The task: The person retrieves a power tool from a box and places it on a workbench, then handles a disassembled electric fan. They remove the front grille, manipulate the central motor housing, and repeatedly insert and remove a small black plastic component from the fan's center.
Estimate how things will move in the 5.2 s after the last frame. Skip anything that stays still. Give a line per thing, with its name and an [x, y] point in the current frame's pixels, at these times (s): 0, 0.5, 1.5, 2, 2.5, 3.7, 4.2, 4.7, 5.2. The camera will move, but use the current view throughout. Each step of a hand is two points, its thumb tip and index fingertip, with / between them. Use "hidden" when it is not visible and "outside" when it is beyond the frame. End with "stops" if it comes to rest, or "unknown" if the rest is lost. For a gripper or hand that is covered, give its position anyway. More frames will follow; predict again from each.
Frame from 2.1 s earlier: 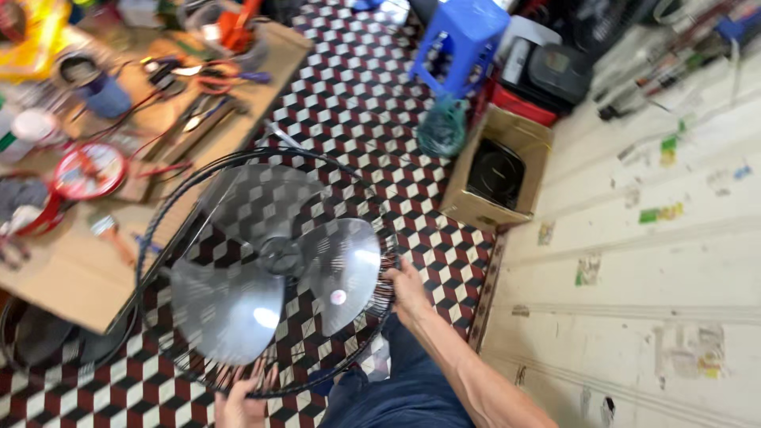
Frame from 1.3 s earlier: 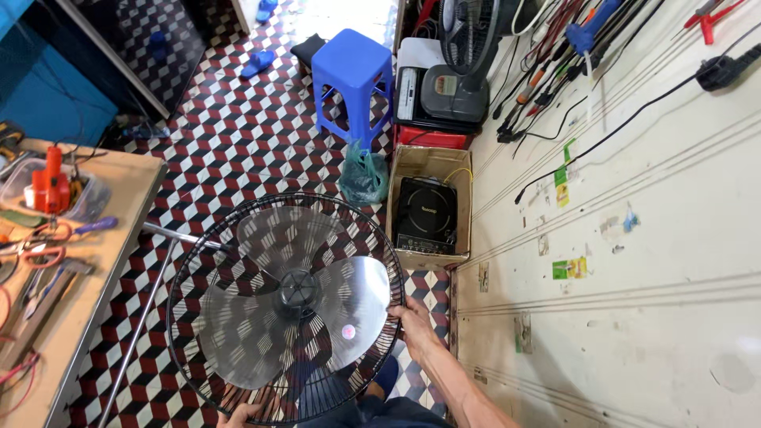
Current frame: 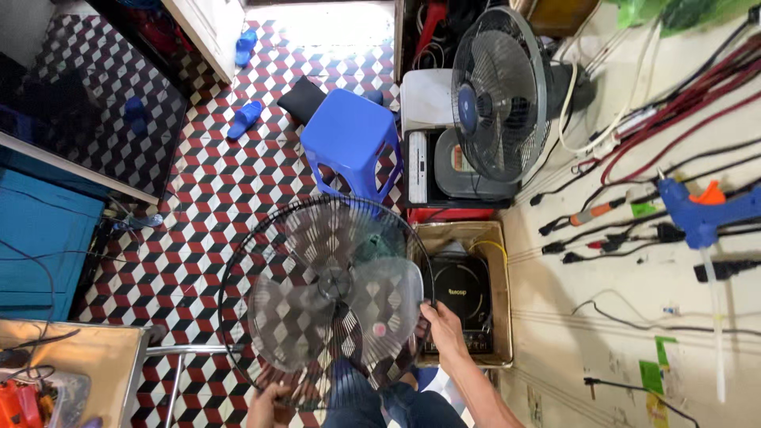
black wire rear fan grille: [333, 289] [339, 159] [347, 127] stops
black wire front fan grille: [328, 297] [332, 163] [347, 135] stops
translucent three-blade fan propeller: [335, 284] [341, 158] [348, 125] stops
black induction cooktop: [459, 297] [459, 297] [459, 297] [459, 297] [459, 292] [483, 284] [496, 278] [488, 279] [473, 287]
grey fan motor body with yellow cord: hidden hidden [453, 250] [453, 250] [453, 250] [450, 274] [454, 271] [415, 275] [386, 258]
left hand: [286, 382]/[280, 361] [291, 224]/[291, 219] [289, 167]/[287, 177] [421, 285]/[415, 279] [431, 282]/[421, 283] [446, 297]/[433, 274] [452, 276]/[453, 271] [396, 279]/[389, 280] [371, 279]/[365, 288]
right hand: [424, 308]/[421, 310] [402, 192]/[405, 190] [418, 274]/[423, 272] [433, 331]/[437, 330] [424, 306]/[448, 300] [469, 305]/[484, 312] [487, 300]/[506, 305] [474, 300]/[490, 305] [476, 305]/[491, 305]

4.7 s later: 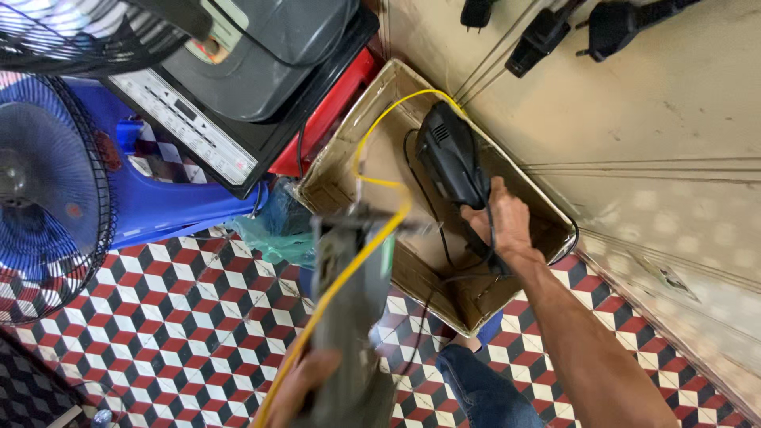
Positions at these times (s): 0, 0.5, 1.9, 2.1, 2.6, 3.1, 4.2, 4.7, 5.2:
black induction cooktop: [458, 166] [450, 184] [460, 180] stops
grey fan motor body with yellow cord: [351, 309] [282, 349] outside outside outside outside outside outside outside
left hand: [336, 324]/[338, 305] [303, 369]/[320, 352] outside outside outside outside outside outside outside

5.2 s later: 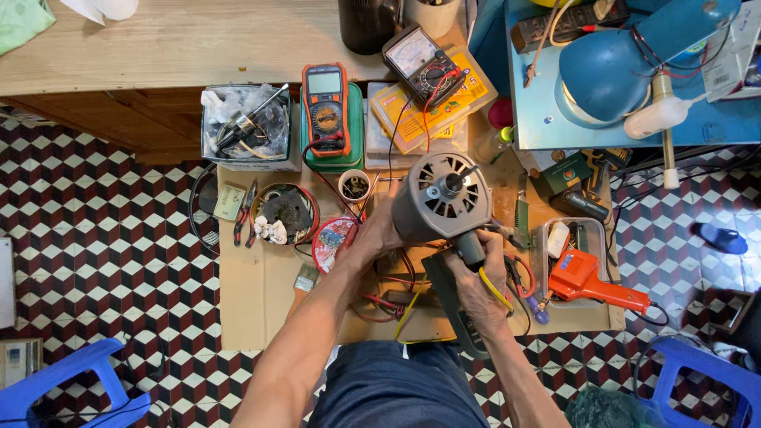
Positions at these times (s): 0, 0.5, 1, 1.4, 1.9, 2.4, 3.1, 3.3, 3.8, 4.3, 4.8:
grey fan motor body with yellow cord: [452, 232] [448, 226] [446, 226] [435, 232] stops
left hand: [425, 239]/[413, 187] [414, 250]/[408, 181] [427, 227]/[398, 164] [405, 217]/[392, 186] [483, 324]/[497, 334] outside [737, 403]/[719, 405] [730, 379]/[708, 380] [695, 375]/[671, 378] outside/[748, 401] outside
right hand: [449, 253]/[471, 237] [457, 257]/[472, 228] [473, 263]/[500, 235] [500, 319]/[495, 310] [534, 374]/[525, 348] outside outside outside outside outside outside

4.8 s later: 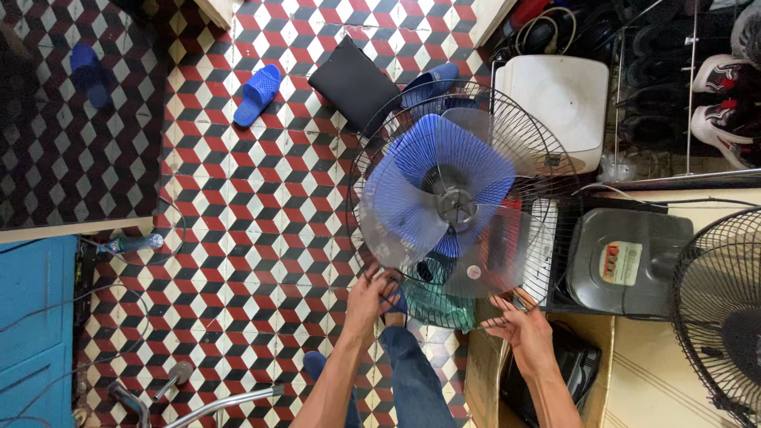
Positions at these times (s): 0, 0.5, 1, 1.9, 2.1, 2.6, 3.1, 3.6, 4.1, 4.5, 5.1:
black wire rear fan grille: [457, 207] [339, 264] [244, 352] [234, 354] [228, 347] outside outside outside outside outside outside
translucent three-blade fan propeller: [457, 206] [339, 262] [234, 370] [481, 147] [449, 174] [404, 201] hidden hidden hidden hidden hidden
left hand: [383, 279]/[382, 264] [309, 388]/[300, 354] outside outside outside outside outside outside outside outside outside
right hand: [509, 313]/[509, 292] [457, 339]/[452, 297] [285, 400]/[228, 359] [462, 171]/[491, 133] [443, 190]/[463, 157] [397, 207]/[405, 190] outside outside outside outside outside

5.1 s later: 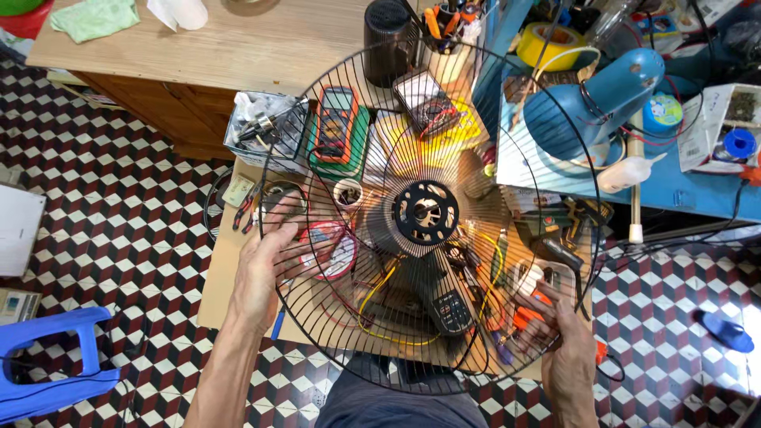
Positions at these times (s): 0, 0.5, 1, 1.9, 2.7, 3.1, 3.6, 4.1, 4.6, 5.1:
black wire rear fan grille: [424, 213] [411, 209] [392, 192] [408, 215] stops
left hand: [289, 226]/[306, 213] [274, 221]/[282, 192] [215, 137]/[239, 125] [291, 239]/[301, 213] [295, 244]/[302, 212] [296, 235]/[307, 210] [293, 249]/[305, 227] [292, 231]/[301, 203] [291, 217]/[300, 192] [288, 208]/[300, 189]
right hand: [570, 301]/[542, 285] [560, 287]/[530, 277] [542, 284]/[506, 276] [528, 280]/[496, 281] [521, 280]/[498, 276] [514, 284]/[506, 272] [518, 274]/[510, 263] [511, 287]/[496, 280] [507, 296]/[499, 281] [498, 299]/[484, 291]

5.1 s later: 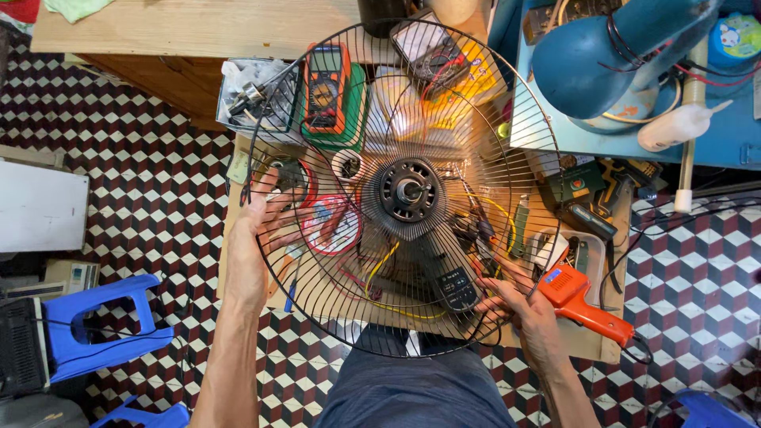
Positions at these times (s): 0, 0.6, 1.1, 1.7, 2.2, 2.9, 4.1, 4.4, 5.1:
left hand: [255, 201]/[275, 175] [231, 199]/[264, 180] [269, 225]/[281, 236] [234, 201]/[256, 223] [284, 186]/[278, 168] [243, 119]/[224, 105] [240, 134]/[236, 118] [236, 123]/[226, 108] [253, 101]/[240, 87]
right hand: [505, 284]/[493, 271] [538, 285]/[524, 293] [467, 241]/[463, 228] [324, 326]/[338, 288] [299, 276]/[312, 246] [309, 262]/[325, 237] [298, 247]/[314, 228] [291, 242]/[307, 222] [228, 164]/[253, 127]

